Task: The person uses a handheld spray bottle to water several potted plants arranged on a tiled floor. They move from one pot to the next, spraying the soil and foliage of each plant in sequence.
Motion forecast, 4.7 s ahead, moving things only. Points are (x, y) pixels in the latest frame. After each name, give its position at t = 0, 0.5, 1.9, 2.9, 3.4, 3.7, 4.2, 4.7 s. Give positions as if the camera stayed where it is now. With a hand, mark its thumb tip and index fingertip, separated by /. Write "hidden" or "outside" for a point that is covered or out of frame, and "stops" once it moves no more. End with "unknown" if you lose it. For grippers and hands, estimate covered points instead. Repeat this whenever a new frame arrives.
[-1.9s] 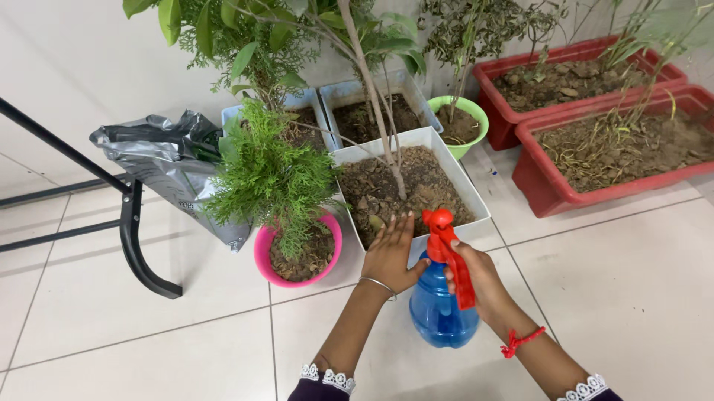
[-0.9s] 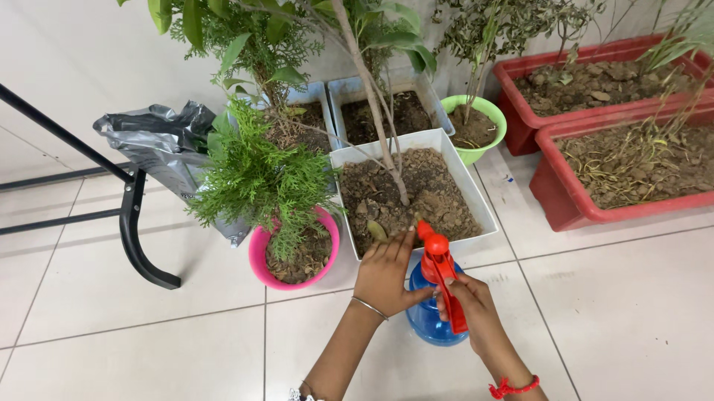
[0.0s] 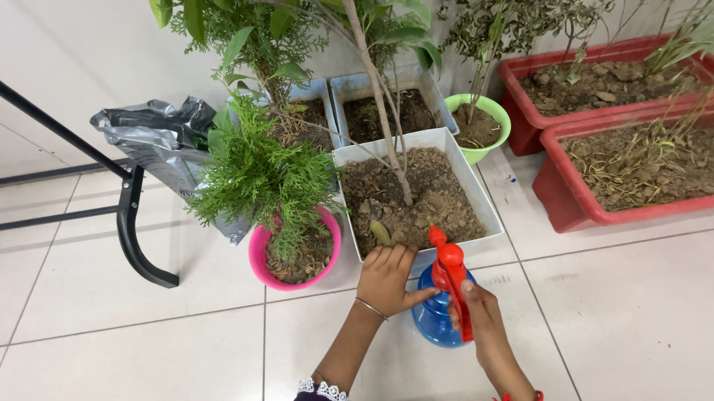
blue spray bottle with red pump head: (445, 294) (443, 289) (439, 313) (438, 303) (461, 298) (492, 263) (557, 211) (557, 195)
left hand: (438, 292)/(414, 248) (438, 287)/(416, 248) (457, 172)/(452, 164) (458, 218)/(452, 228) (428, 194)/(431, 207) (415, 194)/(425, 210) (408, 190)/(419, 203) (424, 189)/(432, 194)
right hand: (468, 281)/(451, 302) (460, 275)/(446, 290) (459, 264)/(446, 281) (454, 260)/(438, 272) (463, 235)/(452, 261) (450, 187)/(460, 219) (451, 188)/(490, 195) (458, 198)/(498, 203)

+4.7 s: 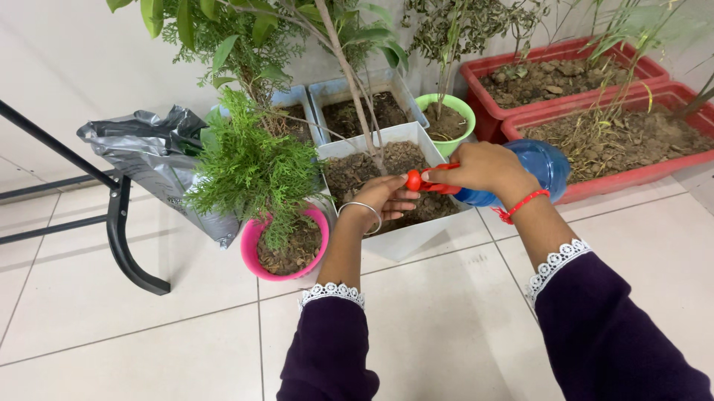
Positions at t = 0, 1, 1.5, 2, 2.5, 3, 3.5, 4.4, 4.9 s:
blue spray bottle with red pump head: (515, 172) (519, 178) (513, 169) (517, 167) (512, 177) (509, 173) (508, 171) (505, 169) (500, 171)
left hand: (402, 177)/(410, 182) (387, 165)/(391, 171) (386, 179)/(390, 182) (383, 181)/(393, 184) (382, 179)/(385, 185) (384, 182)/(386, 186) (366, 164)/(383, 188) (366, 164)/(387, 191) (367, 167)/(381, 192)
right hand: (432, 180)/(468, 185) (434, 176)/(459, 186) (426, 182)/(458, 188) (438, 181)/(458, 191) (418, 182)/(449, 192) (407, 187)/(447, 195) (409, 181)/(443, 189) (412, 193)/(443, 194) (405, 194)/(441, 196)

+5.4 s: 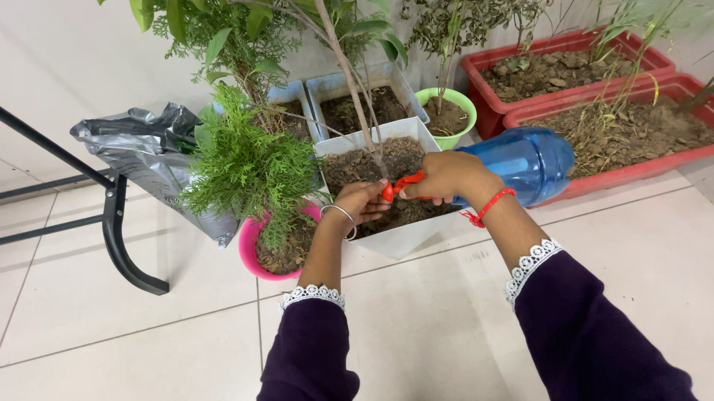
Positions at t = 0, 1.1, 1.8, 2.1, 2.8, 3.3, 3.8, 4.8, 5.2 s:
blue spray bottle with red pump head: (500, 169) (419, 280) (317, 318) (328, 330) (333, 311) (329, 302) stops
left hand: (384, 180)/(386, 194) (382, 209)/(366, 210) (280, 226)/(264, 201) (330, 280)/(309, 247) (329, 302)/(310, 272) (323, 283)/(316, 264) (323, 278)/(313, 261) stops
right hand: (403, 200)/(438, 199) (397, 210)/(399, 245) (334, 293)/(329, 308) (344, 281)/(329, 300) (333, 280)/(331, 300) (328, 269)/(324, 289) (331, 264)/(325, 285) (331, 254)/(325, 282) (330, 253)/(323, 279)

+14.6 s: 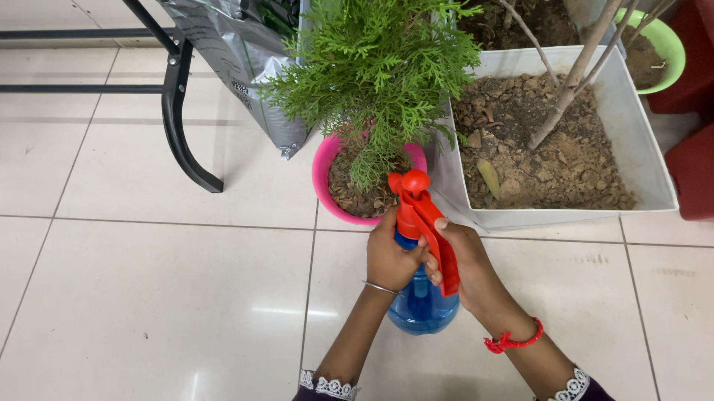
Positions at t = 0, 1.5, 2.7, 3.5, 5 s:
pink pot with green conifer: (370, 153) (370, 153) (370, 153) (370, 153) (261, 140)
left hand: (426, 237)/(414, 212) (425, 238)/(413, 214) (424, 239)/(412, 215) (366, 210)/(382, 224) (276, 198)/(294, 206)
right hand: (443, 219)/(424, 244) (443, 227)/(423, 245) (444, 221)/(423, 247) (461, 222)/(443, 250) (469, 241)/(446, 263)

